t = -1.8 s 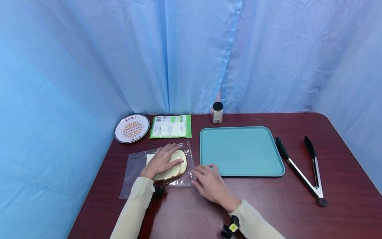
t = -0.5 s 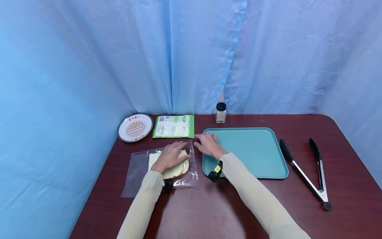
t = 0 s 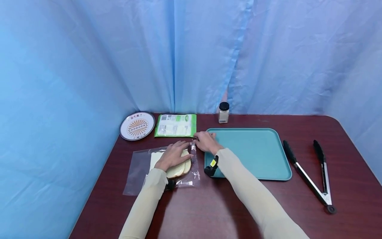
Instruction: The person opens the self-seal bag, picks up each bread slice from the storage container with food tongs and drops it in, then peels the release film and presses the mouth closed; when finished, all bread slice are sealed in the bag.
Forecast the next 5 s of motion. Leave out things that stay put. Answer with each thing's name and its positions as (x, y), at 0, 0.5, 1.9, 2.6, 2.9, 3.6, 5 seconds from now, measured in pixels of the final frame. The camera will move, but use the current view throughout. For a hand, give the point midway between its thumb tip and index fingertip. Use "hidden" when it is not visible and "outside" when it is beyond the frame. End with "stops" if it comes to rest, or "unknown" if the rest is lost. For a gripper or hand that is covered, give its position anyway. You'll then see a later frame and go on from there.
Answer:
right hand: (196, 138) (195, 140) (195, 140) (195, 141) (196, 141) (197, 145) (205, 150)

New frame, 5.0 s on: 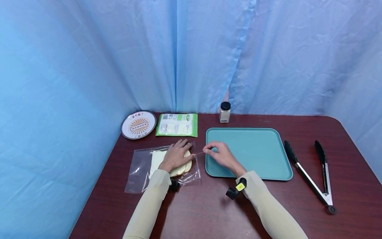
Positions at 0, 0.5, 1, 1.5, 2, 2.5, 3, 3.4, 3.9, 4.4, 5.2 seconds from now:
thin clear release film strip: (196, 159) (195, 161) (194, 167) (197, 166) (203, 163) (208, 161) (226, 160) (246, 162) (272, 168) (280, 180) (284, 190)
right hand: (206, 149) (207, 150) (210, 147) (213, 146) (221, 144) (226, 144) (245, 143) (271, 145) (299, 153) (306, 160) (311, 169)

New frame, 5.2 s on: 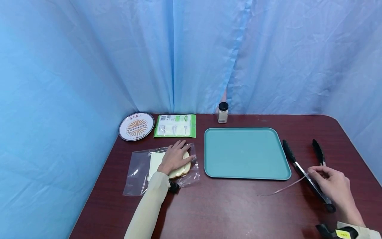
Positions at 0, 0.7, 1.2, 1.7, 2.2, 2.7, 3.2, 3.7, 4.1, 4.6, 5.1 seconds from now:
clear self-seal bag with bread slices: (162, 168) (162, 168) (162, 168) (162, 168) (162, 168) (162, 168) (162, 169) (163, 170) (163, 172) (166, 179) (167, 183)
thin clear release film strip: (282, 189) (273, 195) stops
right hand: (310, 168) (301, 182) (301, 183) (291, 180) (237, 194) (198, 213) (178, 206) (181, 204) (188, 194) (192, 184) (194, 178)

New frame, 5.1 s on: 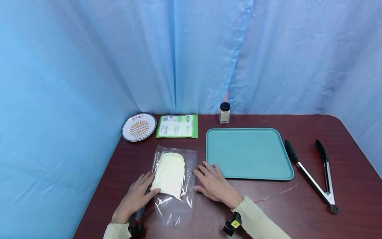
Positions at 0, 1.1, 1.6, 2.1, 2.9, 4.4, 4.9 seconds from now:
clear self-seal bag with bread slices: (169, 183) (169, 183) (169, 183) (170, 183) (173, 175) (173, 155) (176, 156)
left hand: (160, 179) (154, 155) (158, 155) (160, 156) (155, 150) (145, 144) (145, 143)
right hand: (196, 178) (201, 163) (197, 160) (196, 160) (198, 152) (203, 138) (206, 138)

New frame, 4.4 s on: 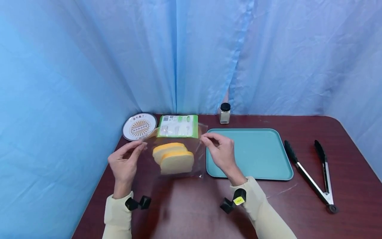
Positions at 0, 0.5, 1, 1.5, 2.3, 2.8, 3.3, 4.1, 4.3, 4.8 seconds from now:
clear self-seal bag with bread slices: (174, 154) (177, 156) (174, 160) (161, 188) (167, 186) (171, 179) stops
left hand: (146, 143) (146, 142) (141, 149) (123, 172) (148, 154) (158, 152) (160, 148) stops
right hand: (203, 137) (207, 138) (205, 147) (190, 183) (196, 160) (199, 156) (199, 148) (200, 149) (201, 149) (203, 148)

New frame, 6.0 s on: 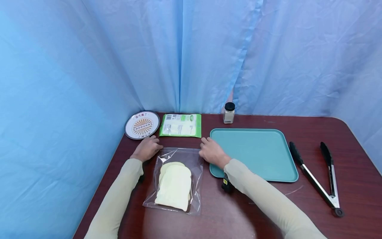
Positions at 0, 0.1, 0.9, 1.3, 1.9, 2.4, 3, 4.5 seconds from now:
left hand: (165, 148) (165, 147) (159, 152) (158, 150) (174, 154) (177, 158) (176, 159) (187, 158)
right hand: (207, 153) (207, 154) (210, 158) (208, 150) (195, 152) (189, 160) (191, 160) (187, 158)

